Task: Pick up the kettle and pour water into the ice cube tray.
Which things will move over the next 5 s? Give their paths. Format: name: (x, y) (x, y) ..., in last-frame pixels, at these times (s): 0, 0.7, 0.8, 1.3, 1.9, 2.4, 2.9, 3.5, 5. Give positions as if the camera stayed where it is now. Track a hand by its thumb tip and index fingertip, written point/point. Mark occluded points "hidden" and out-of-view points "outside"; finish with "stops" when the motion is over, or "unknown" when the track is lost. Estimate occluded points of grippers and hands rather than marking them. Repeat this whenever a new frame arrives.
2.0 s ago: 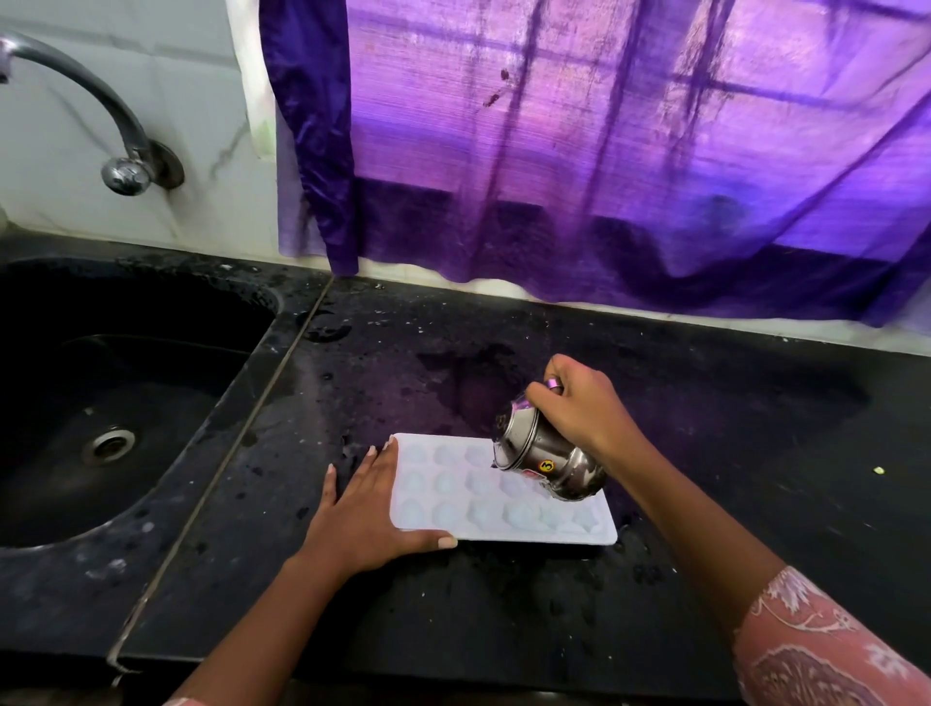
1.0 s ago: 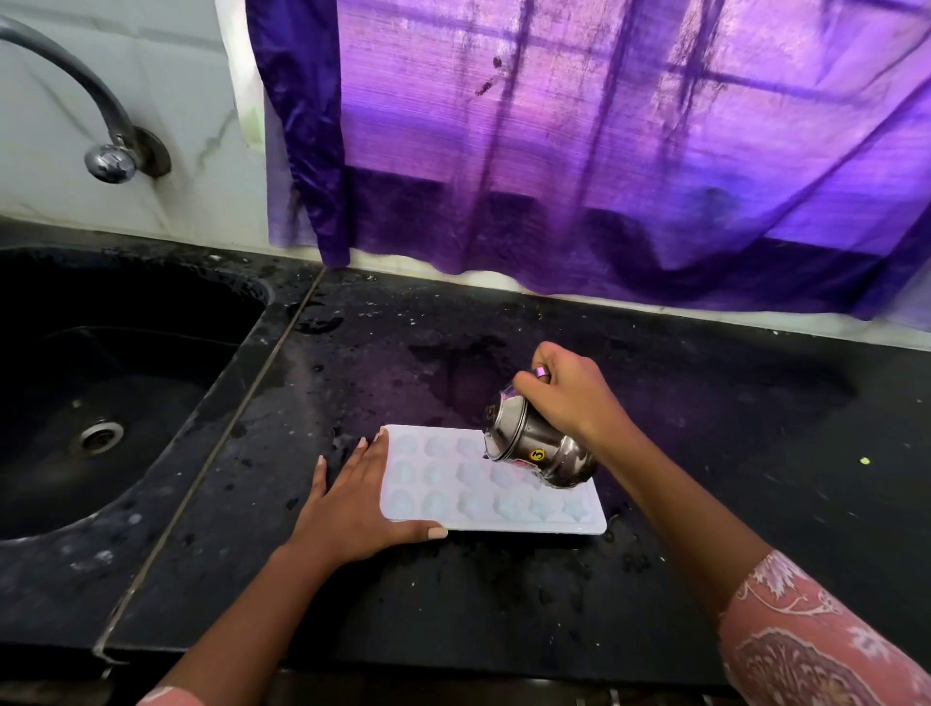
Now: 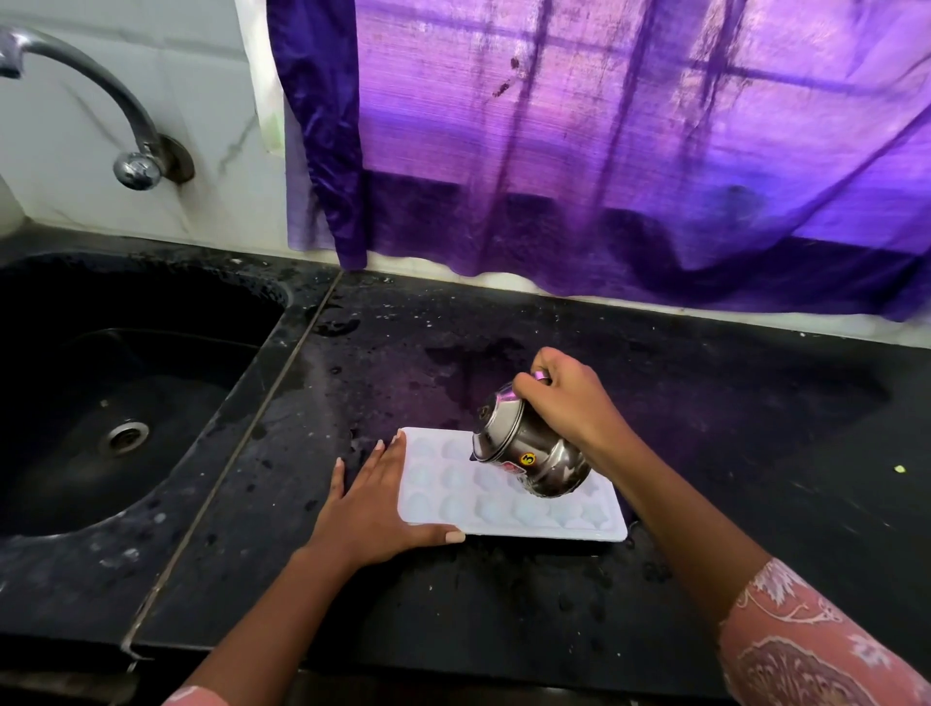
small steel kettle with lid: (529, 447) (513, 446) (513, 446) (518, 442) (520, 430) (505, 437) (478, 444) (473, 440) (480, 462)
right hand: (517, 379)/(542, 385) (491, 383)/(512, 386) (490, 383)/(511, 385) (494, 380)/(516, 382) (493, 369)/(513, 372) (489, 370)/(512, 375) (455, 380)/(475, 385) (441, 380)/(463, 382) (458, 395)/(479, 400)

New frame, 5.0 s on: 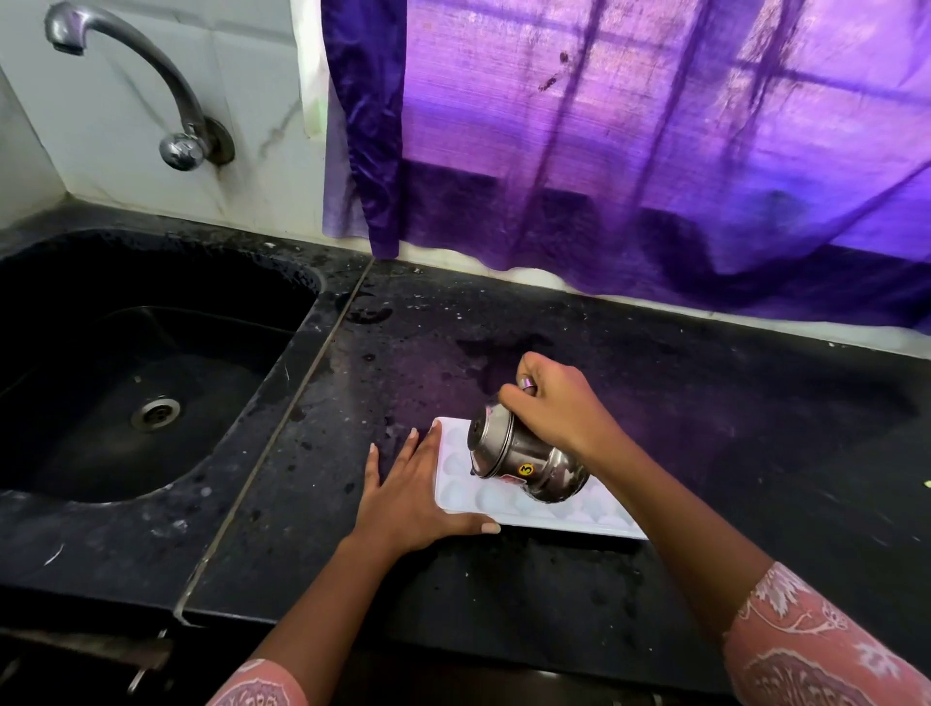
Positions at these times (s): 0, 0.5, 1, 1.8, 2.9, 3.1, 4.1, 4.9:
small steel kettle with lid: (525, 454) (526, 465) (526, 462) (525, 457) (557, 464) (559, 463) (573, 468) (596, 476)
right hand: (504, 387)/(528, 393) (495, 402)/(520, 405) (493, 398)/(517, 402) (492, 394)/(517, 397) (523, 398)/(548, 403) (525, 397)/(550, 403) (552, 398)/(578, 407) (565, 411)/(593, 420)

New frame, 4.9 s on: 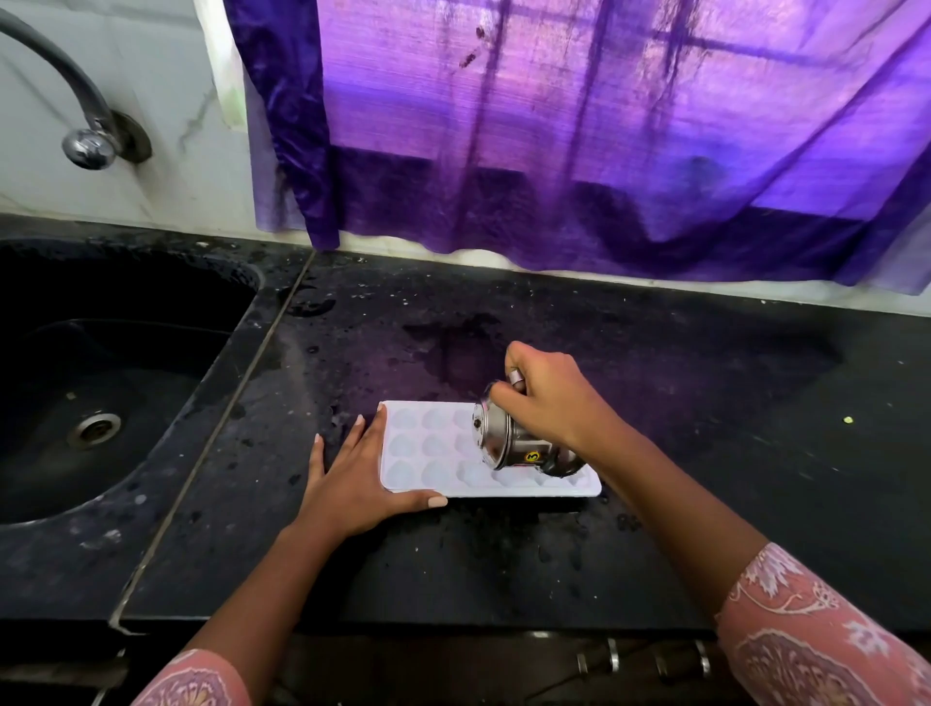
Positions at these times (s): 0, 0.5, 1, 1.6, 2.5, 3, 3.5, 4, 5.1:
small steel kettle with lid: (527, 438) (526, 431) (524, 425) (540, 433) (553, 433) (550, 420) (548, 418) (570, 428) (582, 430)
right hand: (495, 380)/(518, 385) (493, 374)/(514, 379) (491, 366)/(512, 371) (519, 374)/(541, 379) (535, 384)/(547, 385) (532, 376)/(543, 383) (527, 377)/(539, 385) (554, 381)/(577, 388) (562, 389)/(584, 398)

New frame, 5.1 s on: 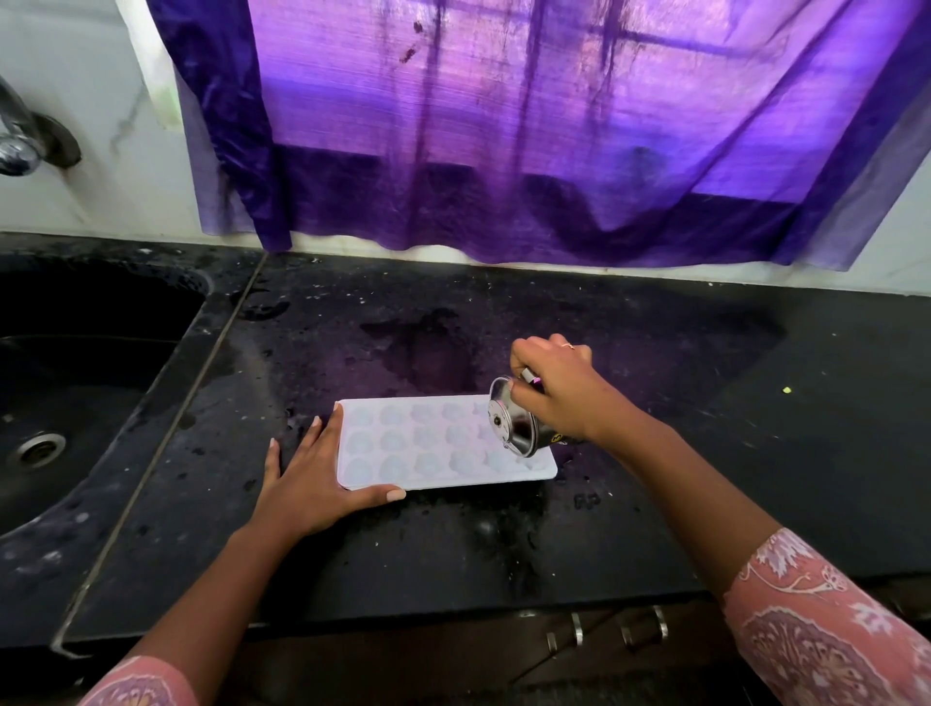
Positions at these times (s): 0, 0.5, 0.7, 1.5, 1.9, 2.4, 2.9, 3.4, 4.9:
small steel kettle with lid: (529, 413) (530, 408) (530, 408) (541, 415) (557, 418) (562, 410) (567, 405) (571, 398) (537, 428)
right hand: (510, 375)/(528, 382) (509, 371)/(525, 377) (509, 371)/(525, 377) (528, 372)/(545, 377) (542, 381)/(555, 389) (537, 378)/(542, 382) (535, 380)/(541, 382) (533, 379)/(539, 381) (555, 383)/(571, 397)

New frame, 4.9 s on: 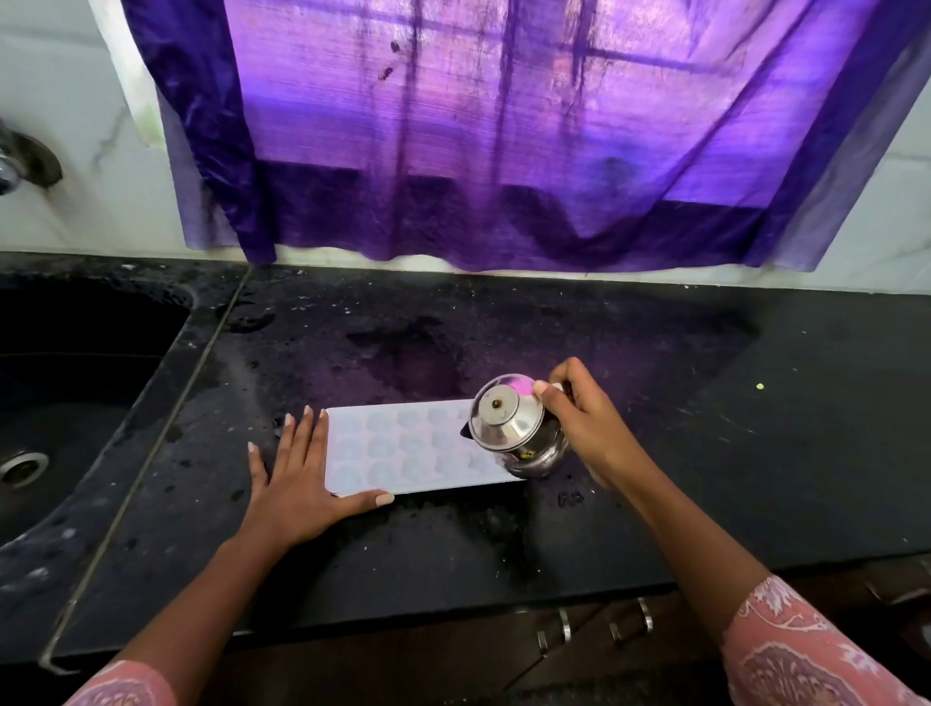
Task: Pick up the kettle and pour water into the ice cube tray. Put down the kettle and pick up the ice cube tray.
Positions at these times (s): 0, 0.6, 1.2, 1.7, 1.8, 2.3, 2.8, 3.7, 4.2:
small steel kettle with lid: (516, 428) (478, 411) (455, 387) (453, 328) (451, 324) (441, 325) (433, 334) stops
left hand: (388, 493)/(320, 402) (487, 434)/(466, 378) (454, 392)/(440, 343) (453, 332)/(433, 296) (451, 326)/(431, 294) (440, 327)/(422, 302) (435, 337)/(415, 312) (401, 307)/(369, 282) (398, 337)/(372, 302)
right hand: (534, 384)/(548, 397) (525, 369)/(526, 383) (514, 366)/(497, 351) (502, 313)/(490, 292) (497, 310)/(486, 288) (482, 316)/(473, 294) (473, 327)/(464, 306) (470, 304)/(473, 288) (441, 336)/(463, 311)

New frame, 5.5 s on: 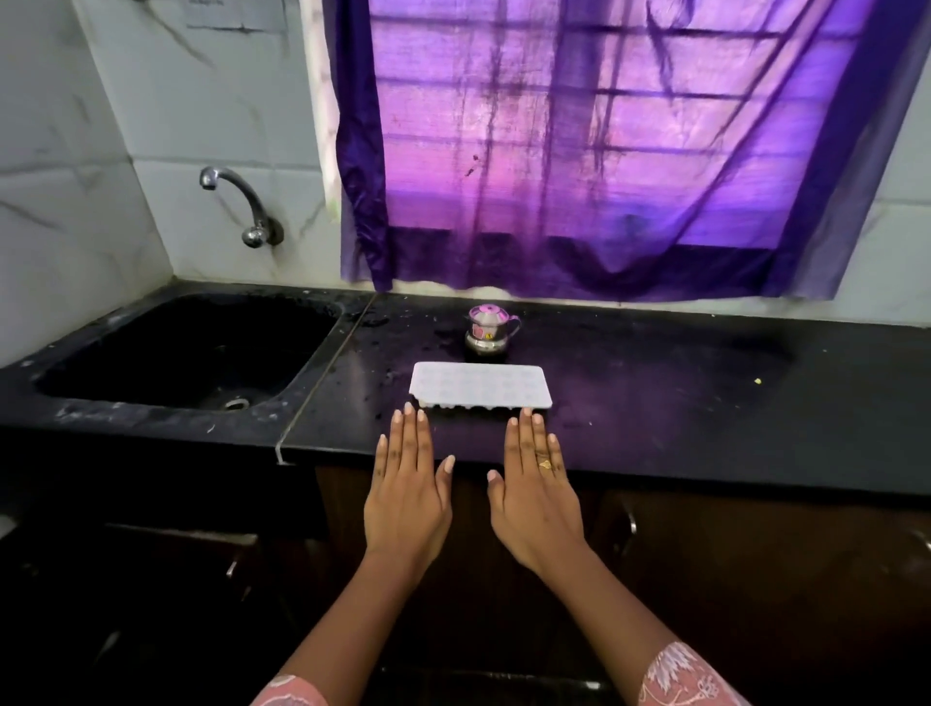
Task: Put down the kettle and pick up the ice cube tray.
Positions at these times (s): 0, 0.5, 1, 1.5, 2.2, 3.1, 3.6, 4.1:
left hand: (444, 451)/(409, 419) (404, 577)/(356, 525) outside unknown
right hand: (495, 473)/(518, 412) (484, 615)/(504, 521) outside unknown

